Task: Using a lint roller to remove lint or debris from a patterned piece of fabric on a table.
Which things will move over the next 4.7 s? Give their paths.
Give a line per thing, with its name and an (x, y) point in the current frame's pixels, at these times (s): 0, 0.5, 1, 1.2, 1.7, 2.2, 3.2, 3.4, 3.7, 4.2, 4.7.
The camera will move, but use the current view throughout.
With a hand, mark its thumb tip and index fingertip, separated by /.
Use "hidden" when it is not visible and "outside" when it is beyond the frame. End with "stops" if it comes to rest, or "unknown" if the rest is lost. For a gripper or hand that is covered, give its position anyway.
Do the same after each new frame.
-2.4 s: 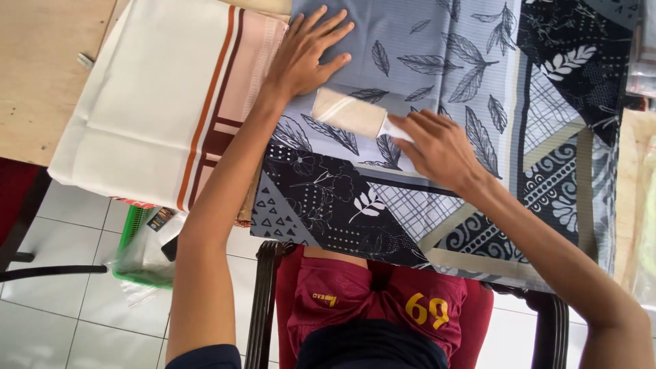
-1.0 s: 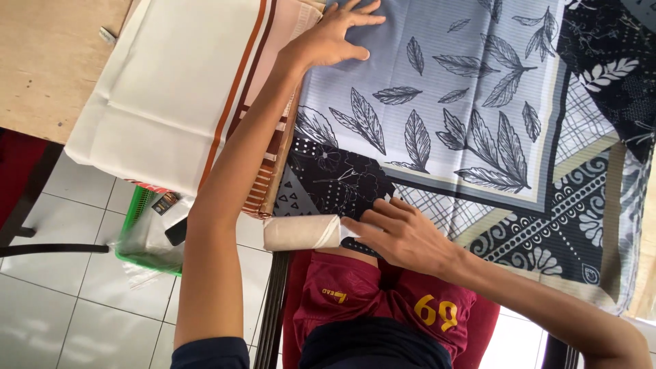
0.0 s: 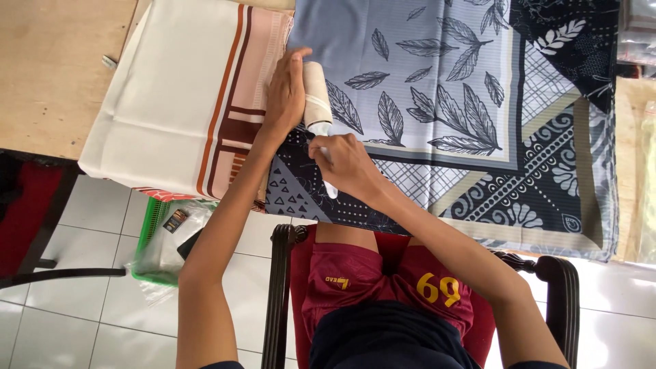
lint roller with white handle: (318, 103) (441, 102) (405, 103) (493, 111) (411, 109) (551, 120) (489, 116) (556, 118) (624, 125) (486, 144) (498, 130)
left hand: (296, 59)/(311, 54) (299, 80)/(312, 65) (343, 83)/(337, 50) (344, 84)/(337, 49) (345, 84)/(337, 48) (352, 91)/(342, 55) (394, 116)/(381, 74) (392, 118)/(380, 76) (392, 118)/(380, 76) (419, 169)/(420, 131) (423, 168)/(422, 130)
right hand: (324, 153)/(313, 160) (419, 149)/(409, 147) (395, 158)/(386, 153) (466, 163)/(457, 157) (406, 160)/(394, 163) (517, 175)/(505, 171) (489, 169)/(477, 166) (539, 171)/(525, 168) (590, 175)/(574, 175) (480, 197)/(470, 195) (483, 187)/(472, 187)

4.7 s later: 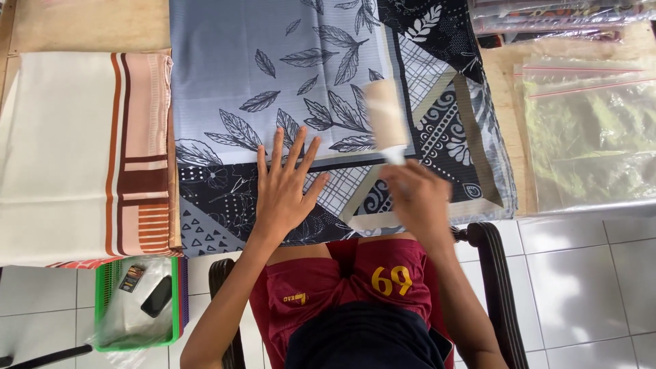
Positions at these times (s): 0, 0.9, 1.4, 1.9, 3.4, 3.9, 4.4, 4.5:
lint roller with white handle: (387, 122) (359, 170) (474, 151) (480, 180) (488, 180) (429, 192) (397, 200) (411, 197)
right hand: (391, 177)/(381, 180) (380, 217)/(367, 219) (452, 207)/(440, 209) (466, 235)/(453, 231) (476, 231)/(461, 229) (429, 249)/(421, 246) (410, 256)/(398, 251) (419, 254)/(408, 245)

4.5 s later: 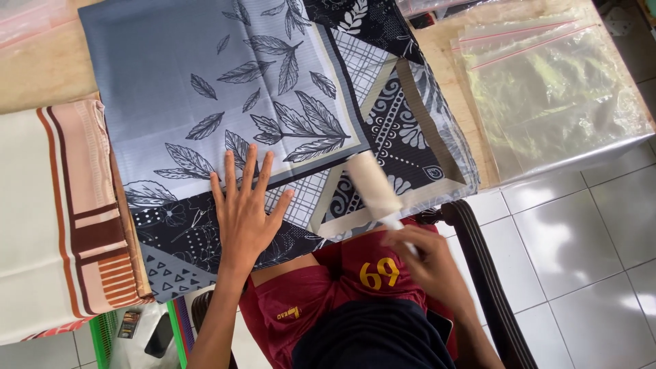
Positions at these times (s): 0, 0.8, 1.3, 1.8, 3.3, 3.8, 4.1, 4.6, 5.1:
lint roller with white handle: (376, 191) (401, 183) (337, 210) (445, 173) (445, 167) (282, 137) (286, 176) (297, 178) (312, 247)
left hand: (292, 192)/(270, 150) (292, 193)/(268, 151) (292, 194)/(267, 151) (297, 190)/(273, 152) (321, 179)/(311, 159) (235, 74)/(247, 63) (274, 107)/(283, 92) (276, 119)/(288, 95) (273, 119)/(285, 91)
right hand: (395, 245)/(383, 239) (407, 243)/(399, 236) (360, 264)/(349, 262) (431, 230)/(420, 230) (436, 224)/(425, 223) (327, 148)/(313, 134) (330, 176)/(315, 168) (343, 182)/(326, 174) (357, 227)/(332, 219)

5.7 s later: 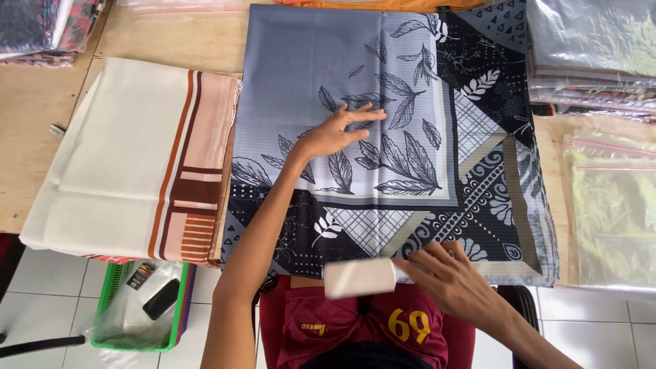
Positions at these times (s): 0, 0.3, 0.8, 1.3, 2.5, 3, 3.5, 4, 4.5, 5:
lint roller with white handle: (367, 277) (381, 188) (370, 170) (374, 193) (321, 147) (315, 196) (303, 220) (262, 136) (255, 204) (266, 237)
left hand: (367, 133)/(387, 116) (364, 115)/(380, 99) (379, 126)/(398, 120) (376, 119)/(398, 112) (273, 149)/(275, 125) (266, 163)/(273, 136) (232, 196)/(230, 171) (279, 244)/(273, 210) (280, 142)/(285, 138) (285, 151)/(291, 136)
right hand: (416, 274)/(399, 266) (423, 205)/(411, 193) (412, 184)/(397, 172) (417, 204)/(408, 194) (365, 161)/(349, 147) (360, 205)/(344, 194) (351, 225)/(335, 214) (304, 148)/(288, 133) (302, 206)/(287, 197) (330, 233)/(300, 226)

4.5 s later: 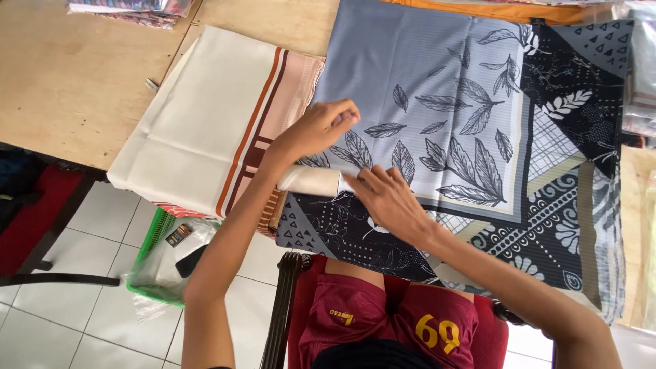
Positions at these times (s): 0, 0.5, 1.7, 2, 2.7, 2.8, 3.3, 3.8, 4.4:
lint roller with white handle: (316, 181) (321, 214) (381, 246) (509, 270) (511, 266) (565, 280) (533, 274) (482, 265) (530, 269)
left hand: (353, 126)/(357, 124) (351, 137)/(358, 124) (349, 205)/(350, 177) (352, 205)/(350, 177) (432, 240)/(443, 200) (432, 241)/(443, 201) (459, 256)/(474, 217) (459, 261)/(477, 217) (460, 248)/(465, 215)
right hand: (360, 192)/(347, 181) (383, 223)/(356, 210) (382, 293)/(367, 285) (492, 318)/(475, 310) (506, 324)/(510, 315) (549, 335)/(554, 327) (526, 326)/(517, 317) (488, 323)/(472, 314) (503, 330)/(493, 318)

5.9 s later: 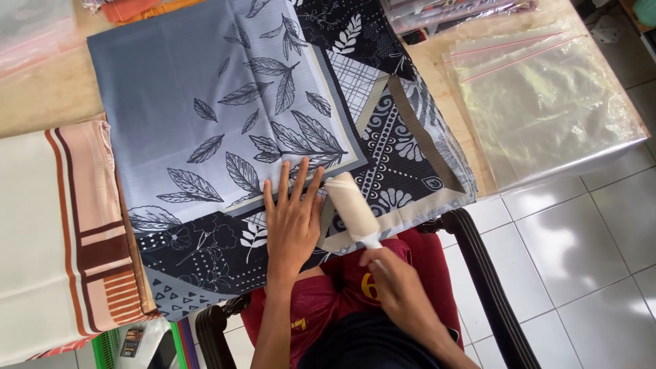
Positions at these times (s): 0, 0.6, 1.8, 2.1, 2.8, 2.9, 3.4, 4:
lint roller with white handle: (355, 212) (360, 210) (466, 175) (341, 218) (390, 149) (335, 143) (321, 142) (333, 124)
left hand: (323, 198)/(321, 166) (302, 197)/(302, 164) (299, 196)/(297, 167) (295, 201)/(297, 168) (279, 176)/(282, 150) (262, 150)/(265, 123) (276, 132)/(265, 109) (266, 132)/(266, 108)
right hand: (379, 271)/(366, 265) (382, 270)/(369, 268) (452, 236)/(443, 229) (368, 275)/(357, 271) (399, 212)/(387, 196) (356, 203)/(344, 188) (340, 185)/(330, 187) (351, 178)/(340, 178)

